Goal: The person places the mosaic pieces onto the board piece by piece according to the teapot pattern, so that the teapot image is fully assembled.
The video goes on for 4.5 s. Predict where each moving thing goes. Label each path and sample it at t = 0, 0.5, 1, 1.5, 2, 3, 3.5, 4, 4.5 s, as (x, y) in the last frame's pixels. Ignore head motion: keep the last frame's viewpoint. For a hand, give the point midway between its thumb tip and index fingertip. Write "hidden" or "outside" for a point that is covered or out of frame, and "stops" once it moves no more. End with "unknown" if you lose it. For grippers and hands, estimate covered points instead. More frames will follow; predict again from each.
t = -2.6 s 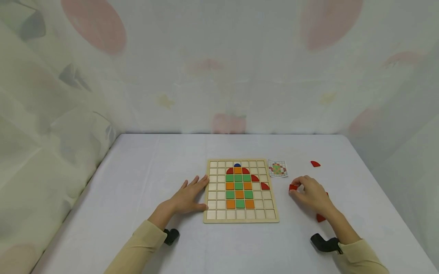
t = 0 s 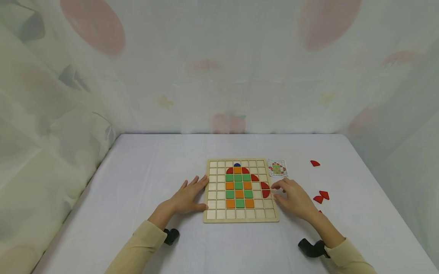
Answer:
red quarter-circle mosaic piece: (320, 212) (320, 212) (320, 212) (320, 215) (311, 206) stops
right hand: (269, 194) (294, 195) (310, 210) (315, 218) (306, 210) (303, 208) (305, 207) (308, 208) (307, 211)

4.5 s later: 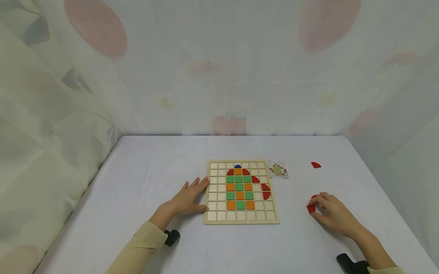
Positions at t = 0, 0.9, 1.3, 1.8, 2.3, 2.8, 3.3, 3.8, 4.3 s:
red quarter-circle mosaic piece: (311, 209) (309, 208) (297, 205) (280, 203) (266, 203) (259, 203) stops
right hand: (308, 212) (303, 212) (292, 209) (274, 206) (260, 206) (253, 207) (253, 207) (257, 205) (279, 201)

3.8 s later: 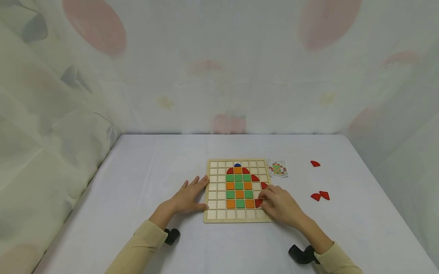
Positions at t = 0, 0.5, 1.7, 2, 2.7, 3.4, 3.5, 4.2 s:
red quarter-circle mosaic piece: (324, 195) (324, 195) (325, 195) (326, 195) (323, 193) (297, 184) (294, 184) (254, 187)
right hand: (257, 204) (278, 199) (320, 198) (322, 199) (321, 197) (294, 187) (291, 187) (249, 190)

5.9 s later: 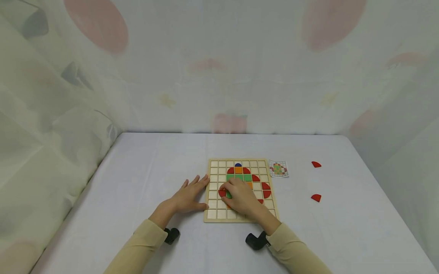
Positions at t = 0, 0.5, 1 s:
right hand: (216, 195) (216, 195) (229, 192)

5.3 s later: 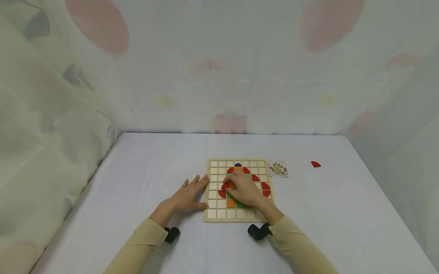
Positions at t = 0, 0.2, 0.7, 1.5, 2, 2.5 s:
red quarter-circle mosaic piece: (226, 186) (221, 186) (215, 186) stops
right hand: (220, 188) (216, 188) (209, 187) (208, 188) (208, 187) (221, 179)

